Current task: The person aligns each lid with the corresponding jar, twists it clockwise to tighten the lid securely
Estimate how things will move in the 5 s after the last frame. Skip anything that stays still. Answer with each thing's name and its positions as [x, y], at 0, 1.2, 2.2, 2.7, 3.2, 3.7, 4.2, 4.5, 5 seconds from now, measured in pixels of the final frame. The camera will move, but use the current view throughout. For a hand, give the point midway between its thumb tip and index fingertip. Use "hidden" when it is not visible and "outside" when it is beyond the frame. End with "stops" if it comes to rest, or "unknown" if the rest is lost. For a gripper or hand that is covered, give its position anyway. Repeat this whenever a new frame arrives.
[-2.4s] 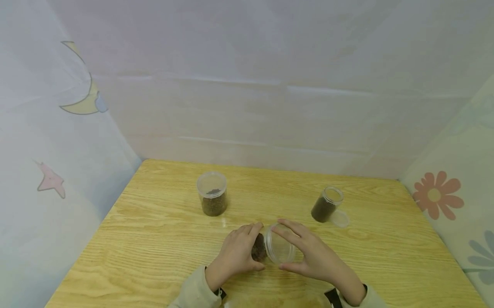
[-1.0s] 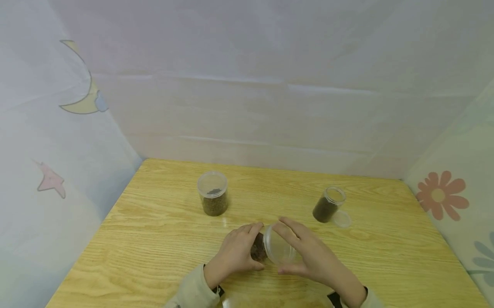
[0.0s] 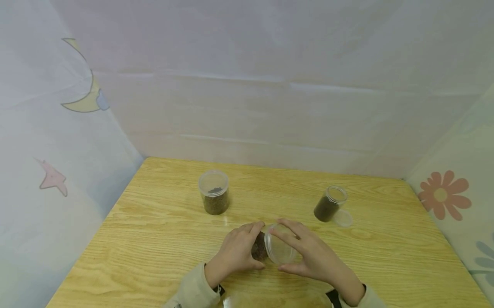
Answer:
right hand: [279, 251] [277, 241] [281, 241] [280, 253] [279, 252] [281, 249] [279, 244] [279, 240] [282, 235]

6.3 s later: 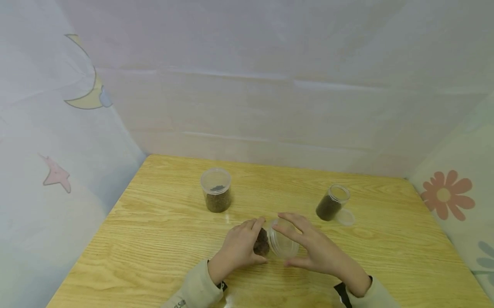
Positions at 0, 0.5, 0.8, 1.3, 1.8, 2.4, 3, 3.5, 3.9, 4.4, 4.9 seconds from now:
right hand: [283, 246] [283, 245] [283, 243] [283, 235] [288, 231] [287, 231] [284, 233] [283, 242] [281, 236] stops

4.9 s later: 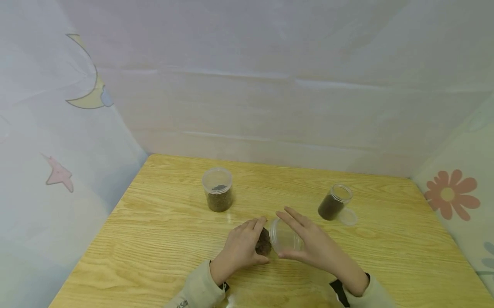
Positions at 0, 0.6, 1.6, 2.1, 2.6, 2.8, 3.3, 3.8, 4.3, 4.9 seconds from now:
right hand: [283, 234] [285, 244] [285, 234] [286, 236] [286, 247] [285, 245] [283, 233] [285, 228] [286, 234] [287, 246]

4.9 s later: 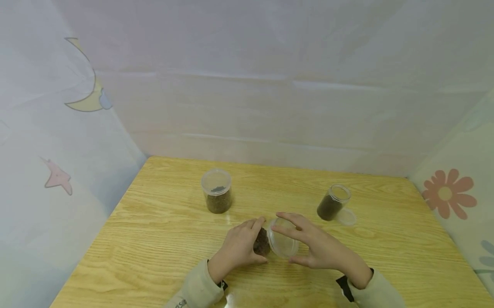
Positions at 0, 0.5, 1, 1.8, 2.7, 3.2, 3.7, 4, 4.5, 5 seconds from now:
clear plastic jar with dark contents: [271, 240] [271, 239] [270, 240] [271, 240] [271, 234] [269, 221] [272, 205] [271, 196] [269, 189] [269, 192]
translucent round plastic lid: [283, 237] [284, 237] [283, 237] [283, 237] [279, 229] [272, 215] [274, 197] [273, 188] [270, 180] [270, 181]
left hand: [271, 242] [270, 242] [271, 242] [271, 242] [273, 237] [275, 223] [276, 207] [276, 197] [274, 190] [273, 192]
right hand: [285, 246] [283, 242] [285, 248] [281, 246] [296, 238] [309, 239] [311, 244] [312, 247] [313, 247] [316, 245]

